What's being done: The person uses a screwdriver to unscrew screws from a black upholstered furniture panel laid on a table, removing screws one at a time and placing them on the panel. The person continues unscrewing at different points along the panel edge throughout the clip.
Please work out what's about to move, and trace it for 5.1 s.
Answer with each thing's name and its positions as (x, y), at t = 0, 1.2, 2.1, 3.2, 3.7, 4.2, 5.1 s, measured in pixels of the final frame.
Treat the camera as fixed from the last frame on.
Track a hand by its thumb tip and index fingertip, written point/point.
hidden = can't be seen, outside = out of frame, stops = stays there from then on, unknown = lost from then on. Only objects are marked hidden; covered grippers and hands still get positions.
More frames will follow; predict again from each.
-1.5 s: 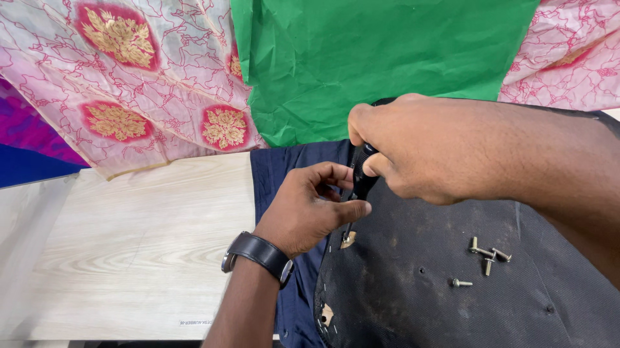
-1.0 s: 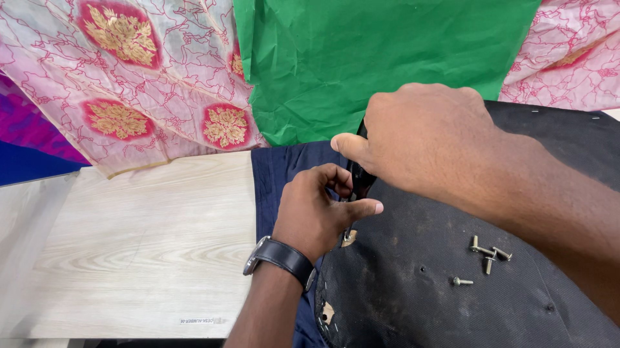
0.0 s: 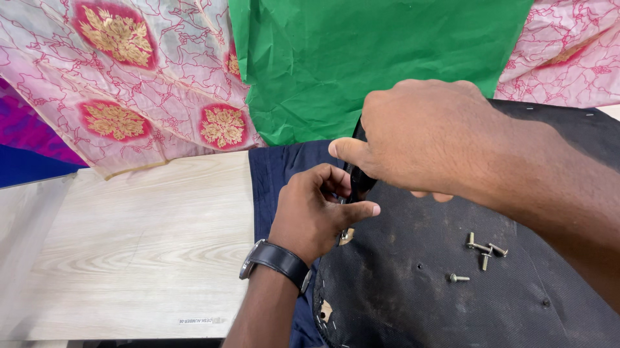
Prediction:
black-handled screwdriver: (359, 181) (361, 176) (354, 197) (361, 190) (360, 185) (356, 191) (359, 192)
left hand: (375, 214)/(347, 201) (373, 209)/(366, 179) (374, 226)/(345, 202) (374, 222)/(350, 202) (346, 218)/(355, 198) (375, 221)/(351, 202) (384, 224)/(351, 199)
right hand: (343, 146)/(407, 176) (357, 198)/(366, 165) (334, 163)/(386, 183) (350, 161)/(399, 187) (388, 178)/(409, 172) (354, 154)/(406, 195) (357, 161)/(413, 197)

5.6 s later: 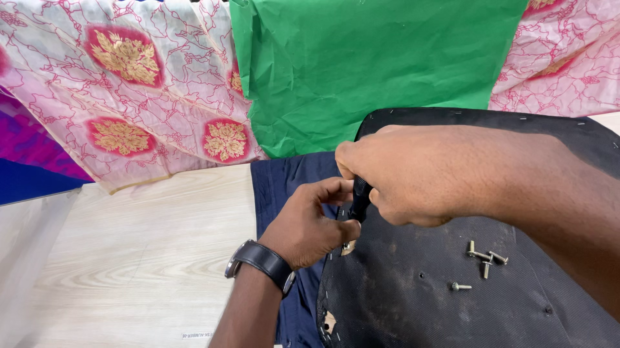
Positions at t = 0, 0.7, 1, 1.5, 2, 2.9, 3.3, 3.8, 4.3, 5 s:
left hand: (358, 229)/(360, 201) (372, 225)/(359, 203) (361, 234)/(350, 181) (381, 231)/(357, 211) (348, 214)/(359, 185) (367, 224)/(354, 200) (368, 220)/(364, 200) (358, 218)/(349, 202) (360, 216)/(362, 199) (383, 223)/(360, 199)
right hand: (395, 195)/(383, 180) (358, 188)/(382, 185) (392, 192)/(394, 173) (358, 168)/(419, 209) (376, 193)/(428, 202) (360, 184)/(417, 187) (352, 196)/(375, 180) (355, 183)/(414, 190) (357, 189)/(380, 175) (347, 168)/(404, 191)

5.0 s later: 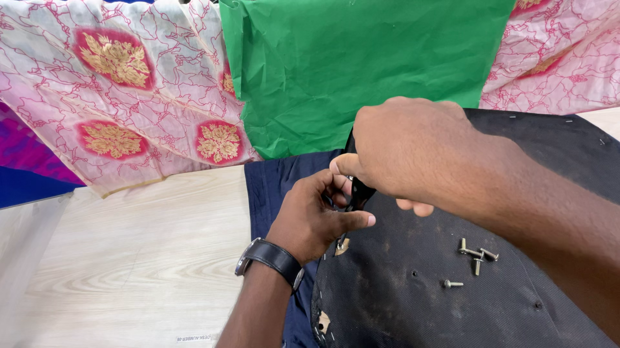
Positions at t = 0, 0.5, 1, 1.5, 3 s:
black-handled screwdriver: (358, 191) (354, 189) (345, 195) (347, 191) (352, 187)
left hand: (378, 222)/(355, 199) (352, 214)/(352, 199) (363, 223)/(345, 208) (369, 223)/(350, 191) (358, 223)/(362, 191)
right hand: (341, 168)/(398, 190) (374, 181)/(371, 164) (319, 167)/(385, 192) (346, 187)/(379, 171) (389, 189)/(366, 174)

